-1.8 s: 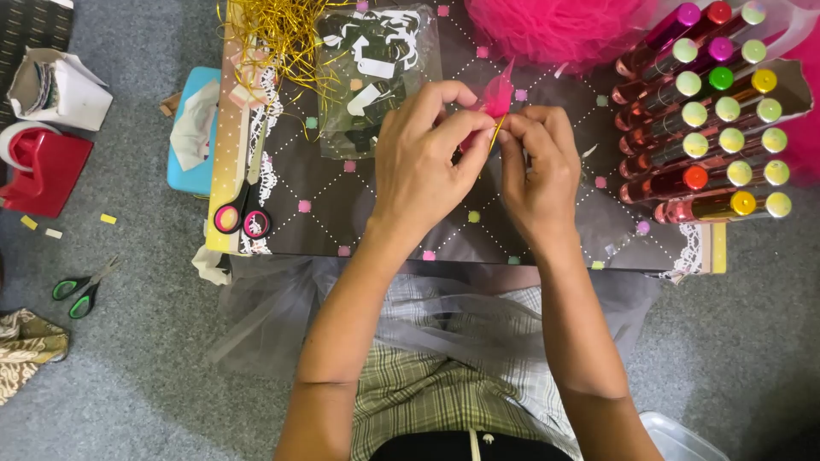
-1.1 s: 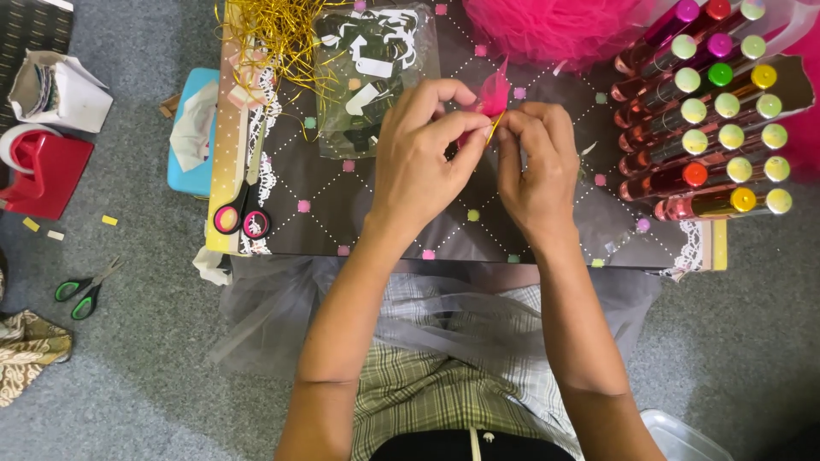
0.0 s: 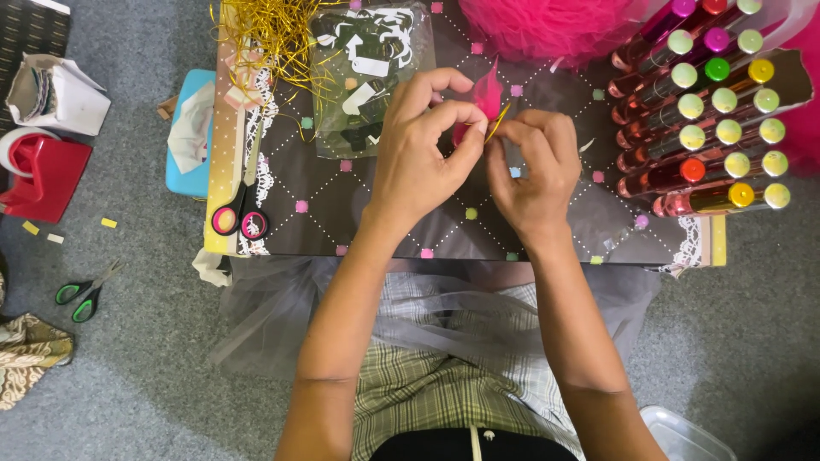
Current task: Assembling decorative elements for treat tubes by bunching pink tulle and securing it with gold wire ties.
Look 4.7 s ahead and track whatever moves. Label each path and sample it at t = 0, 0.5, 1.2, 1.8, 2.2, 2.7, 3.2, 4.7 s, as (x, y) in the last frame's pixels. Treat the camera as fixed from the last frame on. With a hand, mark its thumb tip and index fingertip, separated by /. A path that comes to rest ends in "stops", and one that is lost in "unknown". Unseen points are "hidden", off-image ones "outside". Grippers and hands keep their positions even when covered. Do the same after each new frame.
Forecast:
gold wire tie: (497, 123) (498, 118) (493, 118) (493, 118) (495, 116) (489, 122) (486, 124) (486, 104)
right hand: (501, 130)/(500, 128) (496, 124)/(505, 121) (501, 121)/(496, 124) (501, 120)/(497, 127) (498, 121)/(494, 126) (508, 115)/(505, 122) (494, 118)/(497, 109) (498, 117)/(495, 120)

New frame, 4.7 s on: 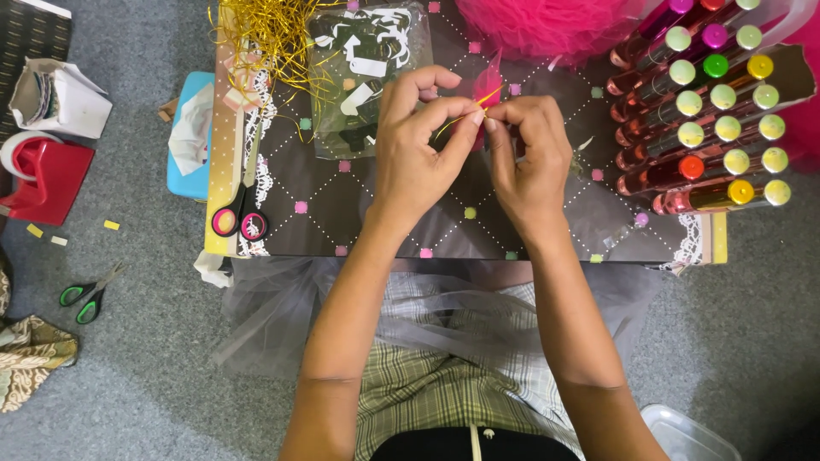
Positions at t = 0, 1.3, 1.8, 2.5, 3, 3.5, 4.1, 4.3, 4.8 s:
gold wire tie: (482, 104) (486, 109) (466, 114) (464, 115) (476, 73) (491, 118) (489, 111) (487, 118) (496, 123)
right hand: (494, 117)/(491, 120) (500, 111)/(492, 112) (503, 112)/(500, 117) (504, 111)/(501, 109) (505, 109)/(497, 116) (503, 114)/(503, 115) (498, 116)/(497, 116) (504, 120)/(502, 122) (515, 131)/(512, 143)

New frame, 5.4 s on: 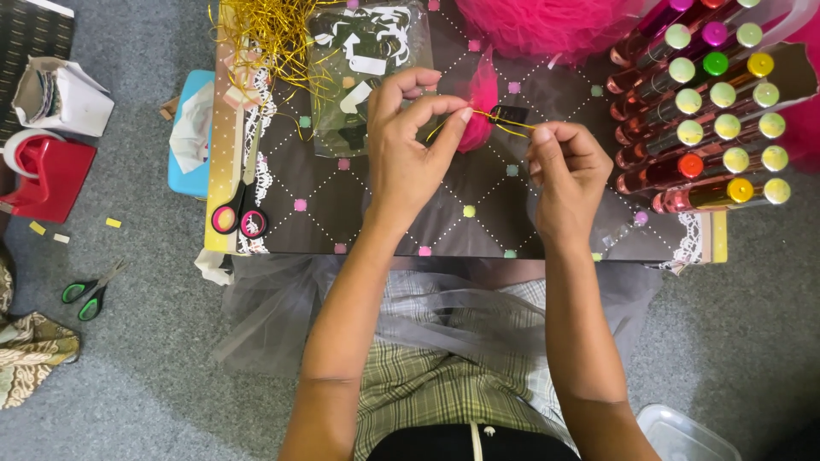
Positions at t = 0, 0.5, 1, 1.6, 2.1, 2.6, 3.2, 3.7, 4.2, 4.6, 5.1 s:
gold wire tie: (497, 120) (499, 124) (484, 112) (467, 114) (476, 114) (485, 116) (477, 120) (474, 119) (474, 125) (485, 138) (482, 137)
left hand: (465, 110)/(465, 109) (462, 107)/(462, 105) (460, 118)/(463, 111) (466, 134)/(441, 112) (472, 123)/(462, 111) (463, 105)/(464, 99) (462, 126)/(462, 118) (451, 121)/(453, 118) (462, 138)/(466, 134) (460, 135)/(463, 130) (458, 128)/(463, 123)
right hand: (541, 129)/(535, 135) (551, 145)/(545, 160) (499, 167)/(486, 171) (512, 123)/(518, 105) (494, 126)/(502, 117) (493, 123)/(501, 128) (495, 129)/(503, 138) (496, 130)/(504, 142) (486, 130)/(490, 137) (503, 133)/(498, 138) (488, 126)/(489, 129)

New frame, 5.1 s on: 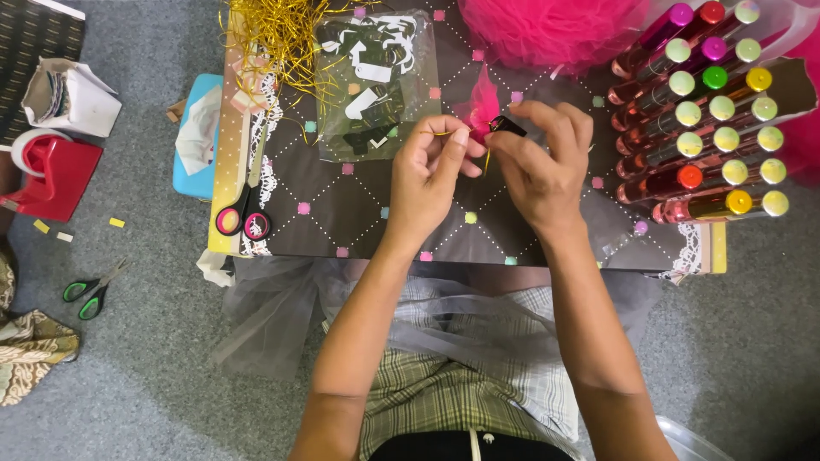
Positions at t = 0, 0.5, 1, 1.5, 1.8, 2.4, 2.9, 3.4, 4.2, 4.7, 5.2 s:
small pink tulle bundle: (482, 113) (486, 112) (486, 109) (485, 105) (483, 104) (485, 101) (481, 113) (487, 101) stops
gold wire tie: (484, 145) (477, 123) (479, 139) (479, 131) (475, 134) (484, 134) (493, 140) (500, 133) (492, 123) (489, 128) (498, 127)
left hand: (461, 135)/(466, 130) (456, 120)/(463, 119) (466, 133)/(469, 128) (474, 141)/(482, 133) (469, 141)/(477, 133) (473, 140)/(479, 130) (434, 132)/(455, 131) (479, 125)/(480, 124) (484, 128)/(491, 116) (487, 136)/(490, 119) (479, 134)/(490, 121)
right hand: (491, 133)/(491, 137) (503, 134)/(501, 139) (494, 125)/(484, 130) (490, 117)/(489, 115) (487, 125)/(486, 125) (490, 125)/(481, 117) (495, 124)/(488, 121) (493, 124)/(491, 117) (494, 122)/(493, 113) (498, 126)/(497, 121) (502, 124)/(501, 121)

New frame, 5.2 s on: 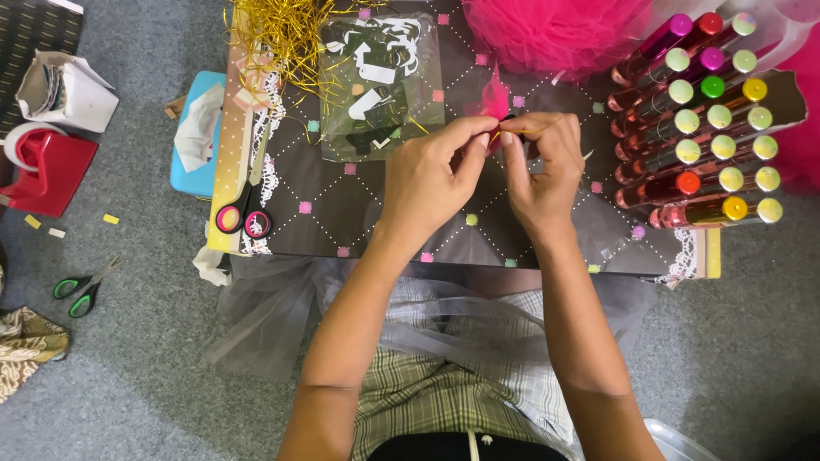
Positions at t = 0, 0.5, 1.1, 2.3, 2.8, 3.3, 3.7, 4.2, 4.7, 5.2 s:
gold wire tie: (502, 132) (511, 131) (518, 132) (531, 122) (530, 123) (500, 129) (501, 128) (512, 130) (522, 133) (519, 133)
left hand: (484, 138)/(494, 126) (494, 135)/(498, 125) (497, 134)/(494, 136) (496, 139)/(491, 135) (498, 129)/(492, 134) stops

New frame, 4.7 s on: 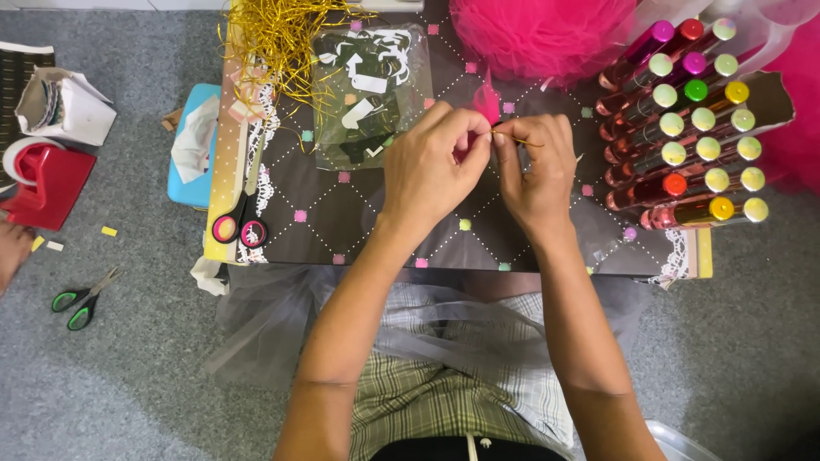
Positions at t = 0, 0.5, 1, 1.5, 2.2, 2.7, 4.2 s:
small pink tulle bundle: (486, 105) (484, 105) (486, 108) (484, 109) (483, 108) (486, 108) (482, 123)
gold wire tie: (510, 138) (507, 139) (505, 139) (493, 140) (490, 143) (491, 142) (489, 129)
left hand: (488, 137)/(483, 137) (487, 136)/(485, 136) (488, 139)/(488, 135) (487, 139)/(484, 140) (485, 137)/(483, 137) (487, 138)/(488, 129) (471, 126)/(472, 124)

